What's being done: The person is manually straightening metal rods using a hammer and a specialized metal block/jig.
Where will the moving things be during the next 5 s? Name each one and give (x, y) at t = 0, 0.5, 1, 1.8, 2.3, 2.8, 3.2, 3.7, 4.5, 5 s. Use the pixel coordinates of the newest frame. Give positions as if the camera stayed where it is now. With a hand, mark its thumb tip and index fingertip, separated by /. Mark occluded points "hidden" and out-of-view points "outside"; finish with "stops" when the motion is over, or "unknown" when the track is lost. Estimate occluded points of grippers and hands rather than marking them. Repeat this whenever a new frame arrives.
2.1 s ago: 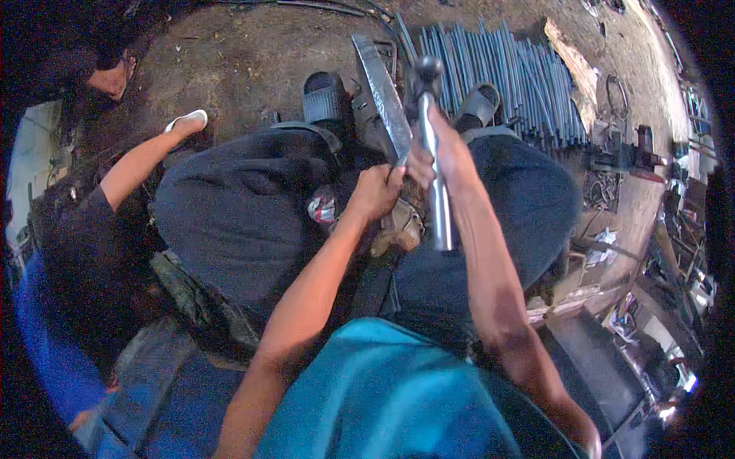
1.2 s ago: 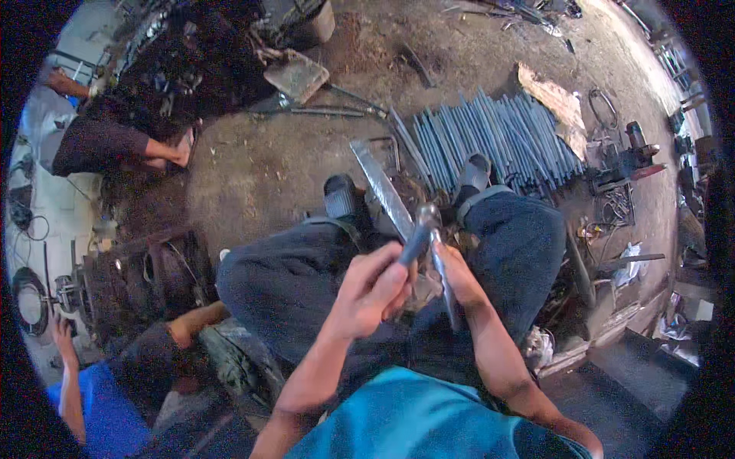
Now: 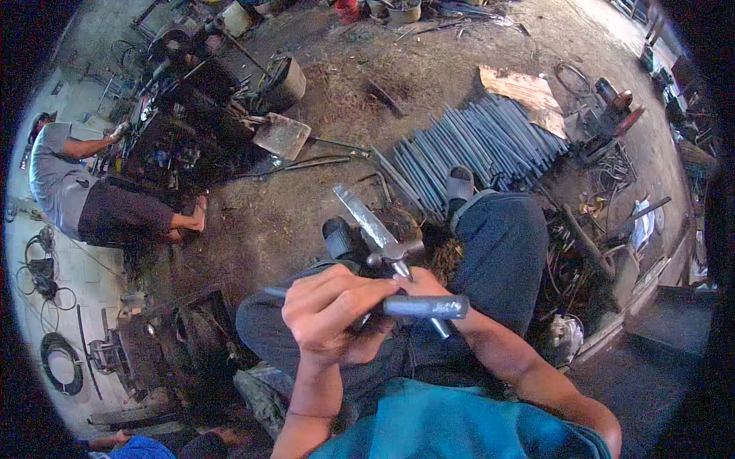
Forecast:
steel ball-peen hammer: (410, 281) (405, 280) (421, 269) (421, 247) (406, 236) (407, 254) (419, 243) (415, 206) (416, 270) (419, 230)
gray metal rod: (362, 302) (355, 296) (382, 312) (401, 315) (398, 314) stops
left hand: (399, 302)/(391, 282) (398, 288)/(375, 277) (390, 273)/(397, 288) (403, 273)/(411, 292) (397, 270)/(405, 294) (396, 267)/(410, 284) (389, 271)/(399, 289) (398, 271)/(403, 283) (403, 273)/(412, 291) (398, 270)/(400, 282)
right hand: (394, 277)/(403, 284) (391, 283)/(399, 284) (412, 260)/(413, 269) (422, 228)/(419, 257) (400, 214)/(405, 241) (398, 239)/(407, 260) (413, 233)/(416, 263) (429, 188)/(411, 225) (408, 259)/(419, 276) (427, 216)/(416, 248)

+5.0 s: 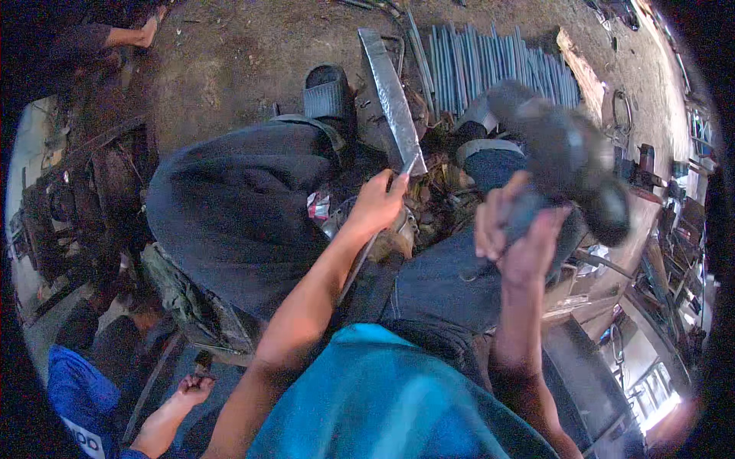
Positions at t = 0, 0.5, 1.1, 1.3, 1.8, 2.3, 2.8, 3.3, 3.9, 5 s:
steel ball-peen hammer: (534, 195) (556, 176) (558, 173) (446, 195) (533, 181) (551, 141) (489, 137) (465, 178) (469, 173) (444, 159)
left hand: (404, 177)/(396, 189) (402, 186)/(391, 192) (399, 185)/(399, 201) (403, 184)/(400, 197) (399, 181)/(402, 205) (401, 178)/(400, 202) (400, 175)/(397, 202) (401, 175)/(404, 197) (398, 171)/(402, 197) (402, 186)/(398, 199)
right hand: (566, 195)/(504, 205) (591, 187)/(519, 196) (592, 179)/(518, 184) (448, 175)/(438, 199) (571, 191)/(502, 201) (588, 146)/(517, 171) (506, 109)/(475, 142) (471, 161)/(455, 186) (475, 146)/(458, 172) (445, 130)/(433, 161)

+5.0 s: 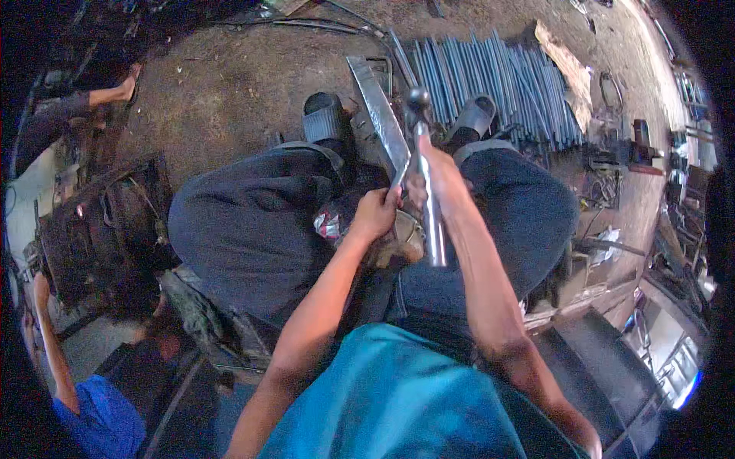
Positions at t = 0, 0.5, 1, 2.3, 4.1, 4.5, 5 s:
steel ball-peen hammer: (426, 164) (427, 183) (448, 195) (429, 178) (440, 183) (407, 201) (401, 204)
gray metal rod: (374, 232) (378, 236) (373, 233) (377, 241) (373, 243) (397, 304) (398, 349)
left hand: (396, 196)/(395, 209) (401, 187)/(402, 210) (392, 184)/(393, 207) (394, 178)/(396, 206) (390, 184)/(398, 210) (397, 273)/(407, 306) (429, 355)/(405, 341)
right hand: (423, 138)/(417, 168) (419, 168)/(418, 191) (450, 182)/(436, 207) (427, 156)/(423, 184) (436, 171)/(435, 196) (397, 198)/(405, 207) (390, 197)/(402, 201)

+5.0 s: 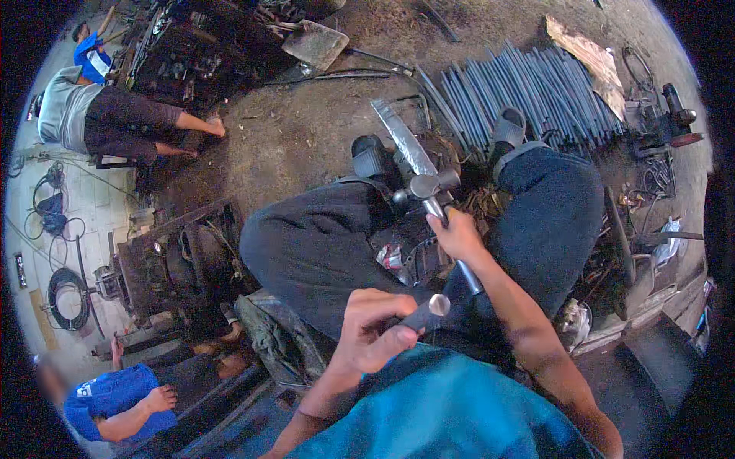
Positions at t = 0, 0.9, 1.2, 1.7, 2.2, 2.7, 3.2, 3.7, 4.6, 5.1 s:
steel ball-peen hammer: (441, 223) (445, 218) (447, 217) (449, 217) (476, 215) (464, 222) (456, 221) (456, 220) (441, 232) (475, 221)
gray metal rod: (396, 330) (418, 292) (416, 270) (403, 263) (412, 274) (419, 280) (419, 275) stops
left hand: (416, 333)/(412, 330) (448, 278)/(412, 287) (446, 245)/(418, 260) (427, 214)/(415, 230) (430, 216)/(433, 226) (426, 218)/(435, 230) (425, 212)/(438, 221) (427, 211)/(442, 218) (427, 206)/(444, 224) (437, 213)/(453, 231)
right hand: (429, 217)/(444, 220) (434, 215)/(447, 211) (431, 216)/(445, 202) (433, 210)/(447, 193) (467, 187)/(469, 203) (447, 199)/(451, 205) (446, 209)/(461, 163) (448, 204)/(467, 174) (434, 204)/(430, 224) (475, 192)/(474, 206)

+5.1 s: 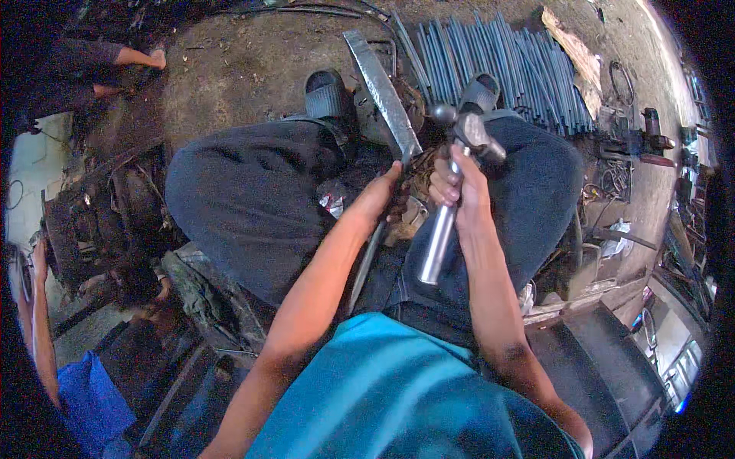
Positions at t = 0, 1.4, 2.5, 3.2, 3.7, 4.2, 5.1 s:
steel ball-peen hammer: (452, 181) (473, 168) (505, 152) (447, 171) (447, 181) (488, 151) (449, 180)
left hand: (400, 166)/(416, 188) (410, 166)/(409, 187) (398, 156)/(404, 186) (409, 164)/(401, 174) (402, 161)/(398, 180) (402, 164)/(402, 194) (400, 154)/(397, 183)
right hand: (458, 149)/(453, 165) (446, 156)/(455, 149) (472, 135)/(479, 131) (433, 153)/(449, 151) (433, 169)/(452, 168) (479, 134)/(478, 143) (439, 161)/(447, 162)

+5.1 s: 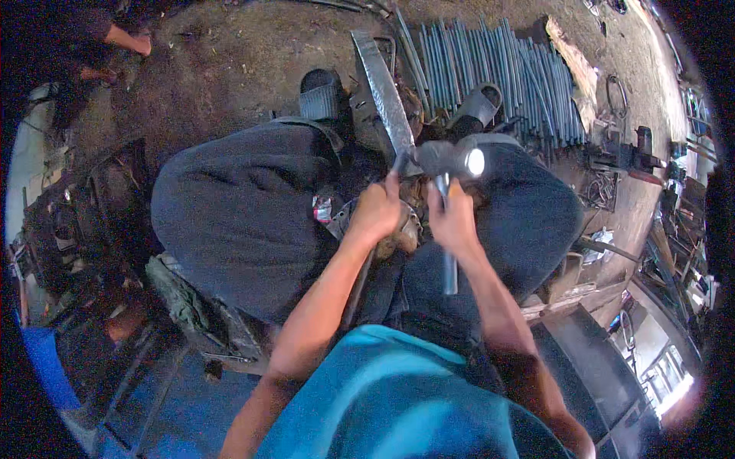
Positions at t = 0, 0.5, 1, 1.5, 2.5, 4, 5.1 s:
steel ball-peen hammer: (444, 201) (471, 196) (535, 180) (540, 139) (493, 126) (442, 186) (458, 197)
right hand: (435, 182)/(443, 182) (454, 183)/(464, 184) (502, 167)/(499, 183) (492, 138)/(499, 134) (473, 117)/(474, 127) (431, 178)/(442, 174) (452, 178)/(462, 181)

